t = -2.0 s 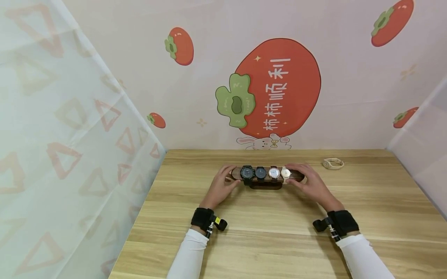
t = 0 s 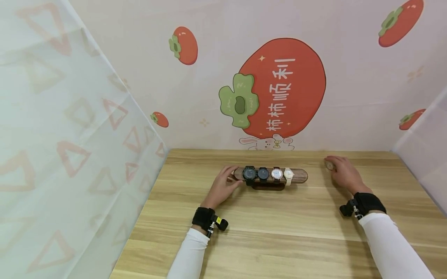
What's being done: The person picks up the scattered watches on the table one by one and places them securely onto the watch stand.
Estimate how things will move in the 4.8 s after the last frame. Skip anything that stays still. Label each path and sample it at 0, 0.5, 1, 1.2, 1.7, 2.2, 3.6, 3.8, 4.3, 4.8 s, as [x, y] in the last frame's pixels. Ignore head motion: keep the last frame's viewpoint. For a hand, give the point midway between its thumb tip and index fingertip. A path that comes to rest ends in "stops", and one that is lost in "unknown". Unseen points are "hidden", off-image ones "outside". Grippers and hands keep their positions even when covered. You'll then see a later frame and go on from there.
cream-strapped watch: [330, 165] [331, 166] [331, 166] [330, 166] [330, 166] [330, 167] [324, 169] [322, 169] [316, 171] [312, 173]
right hand: [329, 165] [328, 165] [328, 166] [328, 166] [327, 166] [325, 165] [319, 167] [317, 168] [312, 171] [308, 174]

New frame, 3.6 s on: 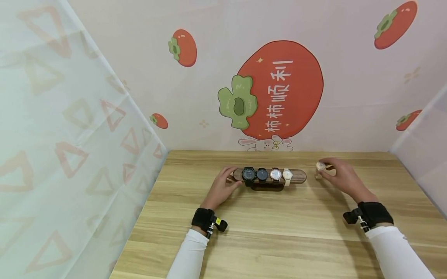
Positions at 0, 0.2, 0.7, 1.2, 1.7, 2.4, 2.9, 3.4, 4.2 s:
cream-strapped watch: [322, 169] [320, 170] [314, 171] [310, 173] [307, 175] [304, 176] [302, 176] stops
right hand: [318, 168] [316, 169] [311, 171] [307, 174] [304, 176] [301, 177] [299, 177] stops

